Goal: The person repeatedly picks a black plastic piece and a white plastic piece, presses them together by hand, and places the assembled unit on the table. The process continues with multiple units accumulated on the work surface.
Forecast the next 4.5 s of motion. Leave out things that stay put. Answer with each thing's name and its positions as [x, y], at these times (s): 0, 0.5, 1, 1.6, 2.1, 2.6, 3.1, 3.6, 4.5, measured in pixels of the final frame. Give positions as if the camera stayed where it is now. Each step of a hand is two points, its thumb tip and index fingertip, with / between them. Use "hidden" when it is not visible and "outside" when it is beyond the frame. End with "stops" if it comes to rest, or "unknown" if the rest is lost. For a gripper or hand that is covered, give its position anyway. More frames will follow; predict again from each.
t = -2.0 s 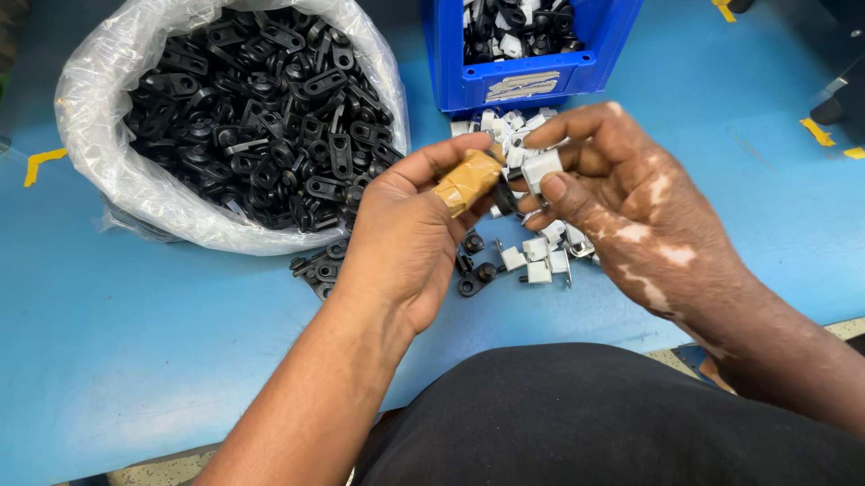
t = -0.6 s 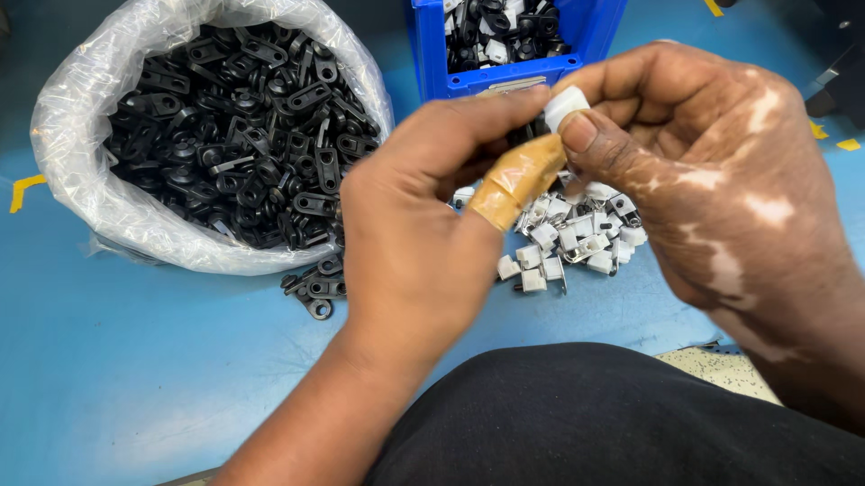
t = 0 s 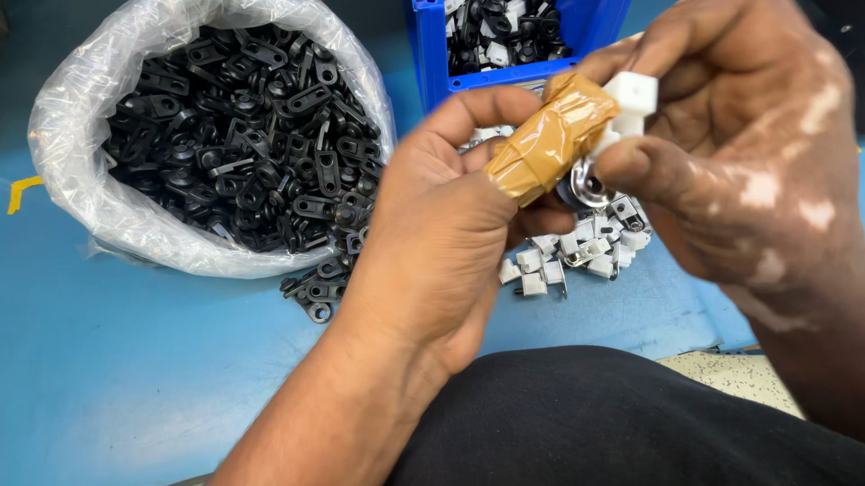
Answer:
white plastic block with metal bracket: [627, 103] [677, 44] [676, 23] [701, 15] [613, 44] [559, 110] [549, 152] [542, 159] hidden
black oval plastic piece: [573, 189] [611, 100] [599, 78] [579, 50] [527, 21] [523, 68] [535, 115] [512, 130] hidden
left hand: [564, 136]/[554, 100] [581, 78]/[586, 25] [550, 61]/outside [508, 85]/outside [457, 126]/[452, 22] [475, 81]/[459, 24] [486, 130]/[477, 84] [451, 152]/[439, 74] [422, 212]/[414, 203]
right hand: [610, 145]/[633, 67] [647, 75]/[655, 44] [673, 71]/[665, 51] [655, 83]/[636, 59] [532, 60]/[550, 11] [517, 175]/[609, 65] [500, 216]/[595, 99] [504, 235]/[588, 139] [462, 217]/[454, 190]

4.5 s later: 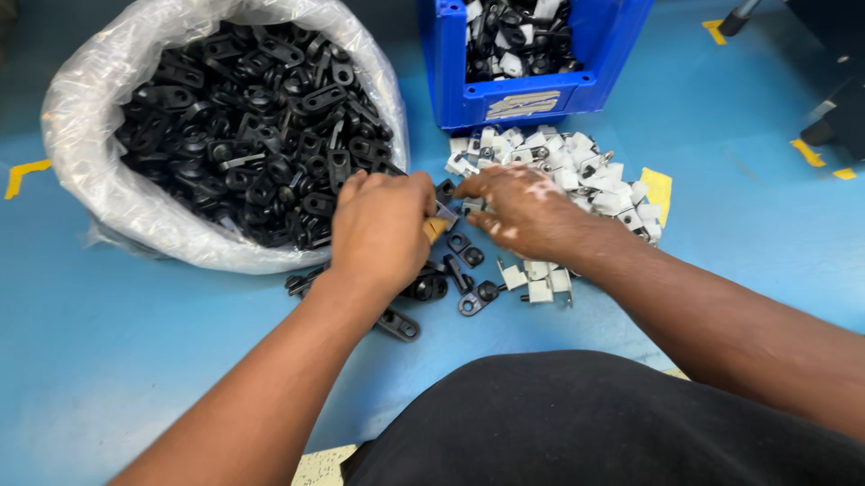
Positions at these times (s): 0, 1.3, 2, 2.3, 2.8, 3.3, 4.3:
white plastic block with metal bracket: hidden [531, 134] [543, 106] [536, 98] [563, 102] [596, 93] [617, 70]
black oval plastic piece: hidden [485, 181] [511, 128] [501, 94] [533, 170] [555, 117] hidden
left hand: [431, 217]/[424, 209] [452, 160]/[478, 167] [501, 153]/[522, 81] [476, 161]/[479, 81] [530, 100]/[504, 93] [522, 152]/[493, 76] [520, 146]/[518, 79]
right hand: [469, 225]/[462, 198] [525, 152]/[535, 95] [553, 124]/[530, 102] [530, 142]/[542, 81] [555, 146]/[570, 95] [577, 137]/[616, 78] [587, 117]/[602, 90]

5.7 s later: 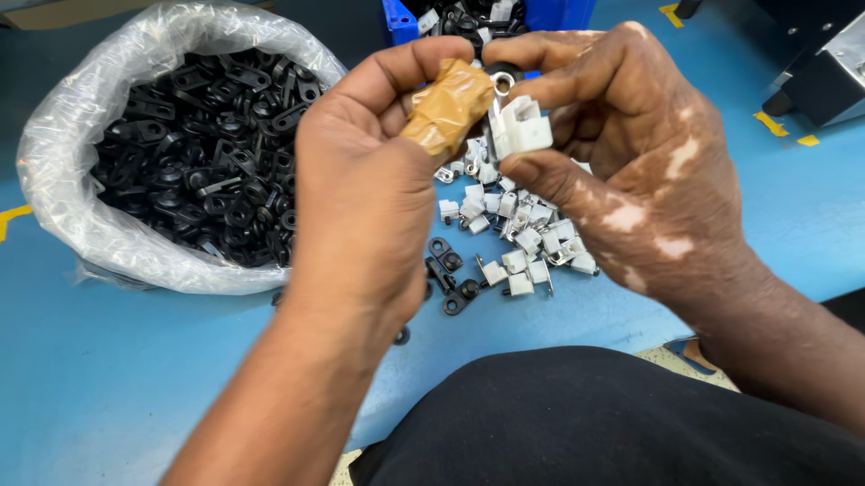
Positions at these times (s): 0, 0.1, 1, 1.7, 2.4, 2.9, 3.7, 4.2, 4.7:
white plastic block with metal bracket: [519, 127] [513, 134] [541, 124] hidden hidden hidden hidden hidden hidden
black oval plastic piece: [497, 81] [493, 107] [519, 99] hidden hidden hidden hidden hidden hidden
white plastic block with metal bracket: hidden hidden hidden [478, 214] [526, 136] [503, 136] [546, 89] [544, 128] [536, 111]
black oval plastic piece: hidden hidden hidden hidden [460, 176] [477, 152] [521, 143] [491, 134] [503, 143]
left hand: [451, 126]/[459, 63] [442, 120]/[452, 78] [469, 166]/[484, 76] [450, 244]/[461, 233] [424, 175]/[442, 157] [444, 147]/[483, 153] [485, 85]/[508, 83] [476, 115]/[511, 112] [482, 119]/[501, 105]
right hand: [508, 170]/[542, 108] [505, 179]/[540, 109] [480, 174]/[513, 123] [481, 234]/[482, 206] [528, 144]/[513, 126] [515, 156]/[515, 112] [558, 111]/[569, 77] [563, 147]/[566, 120] [549, 133]/[537, 89]

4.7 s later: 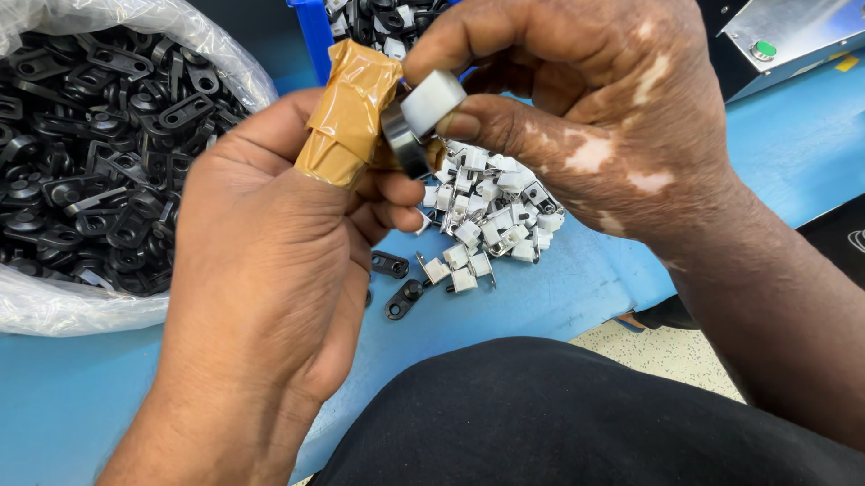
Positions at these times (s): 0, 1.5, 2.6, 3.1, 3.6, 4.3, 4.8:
white plastic block with metal bracket: [431, 103] [388, 109] [402, 102] [382, 125] [412, 106] [426, 196] hidden
black oval plastic piece: [404, 140] [372, 177] hidden [352, 142] [380, 96] [389, 187] hidden
left hand: [375, 114]/[397, 96] [338, 152]/[334, 99] [329, 115]/[314, 98] [321, 120]/[316, 77] [339, 163]/[343, 62] [337, 176]/[319, 112] [339, 233]/[364, 171]
right hand: [448, 127]/[430, 76] [416, 155]/[421, 97] [397, 150]/[392, 126] [375, 182]/[394, 97] [400, 186]/[449, 115] [397, 243]/[394, 163] [491, 166]/[504, 144]

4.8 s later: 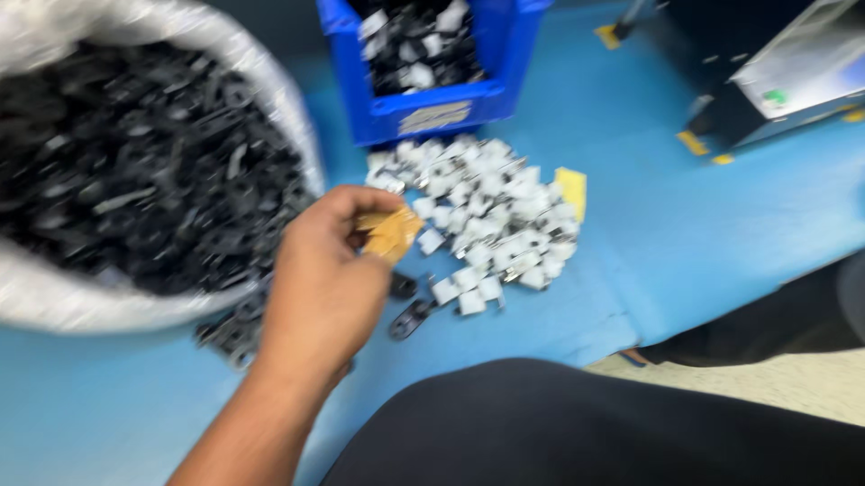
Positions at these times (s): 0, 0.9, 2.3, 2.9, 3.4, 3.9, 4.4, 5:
white plastic block with metal bracket: hidden hidden [435, 232] [422, 215] [434, 176] [433, 197] [485, 157] [503, 176]
black oval plastic piece: [411, 319] [411, 319] [407, 262] [391, 207] [401, 206] [411, 254] [433, 201] [422, 193]
left hand: [376, 249]/[402, 195] [412, 292]/[414, 277] [371, 247]/[397, 230] [356, 221]/[403, 214] [395, 207]/[376, 159] [391, 205]/[386, 151] [382, 189]/[391, 133] [379, 215]/[363, 116]
right hand: [514, 195]/[527, 174] [499, 215]/[503, 197] [430, 247]/[438, 203] [438, 218]/[420, 190] [441, 188]/[442, 164] [431, 241]/[451, 193] [469, 199]/[493, 133] [455, 223]/[472, 153]

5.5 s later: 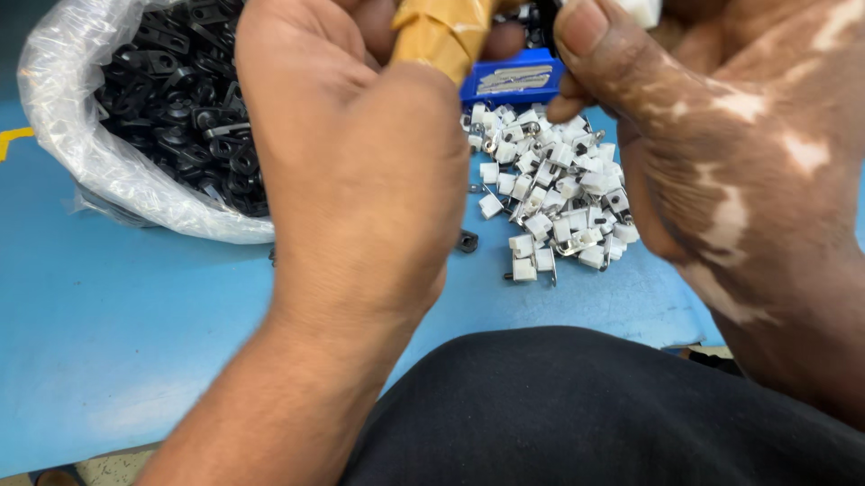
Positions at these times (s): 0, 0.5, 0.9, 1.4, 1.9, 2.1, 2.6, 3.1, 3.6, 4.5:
white plastic block with metal bracket: [635, 11] [583, 70] [591, 83] [567, 225] hidden hidden hidden hidden hidden hidden
black oval plastic piece: [543, 20] [540, 91] [583, 18] [552, 237] hidden hidden hidden hidden hidden hidden
white plastic block with metal bracket: hidden hidden hidden hidden hidden hidden [463, 215] [469, 188] [442, 126] [561, 31]
black oval plastic piece: [466, 242] [466, 242] [466, 242] [466, 242] [459, 226] [382, 210] [343, 212] [348, 223] [399, 182] hidden
left hand: [460, 67]/[489, 24] [517, 98]/outside [528, 70]/[520, 36] [443, 187]/[454, 140] [477, 242]/[449, 209] [423, 217]/[395, 180] [360, 237]/[374, 187] [339, 186]/[343, 166] [379, 153]/[416, 152] [538, 92]/[525, 12]
right hand: [563, 96]/[594, 20] [536, 117]/[600, 51] [541, 142]/[608, 30] [562, 208]/[544, 167] [469, 176]/[473, 140] [451, 205]/[443, 148] [451, 239]/[432, 199] [462, 194]/[463, 172] [450, 148]/[446, 97] [573, 46]/[551, 7]

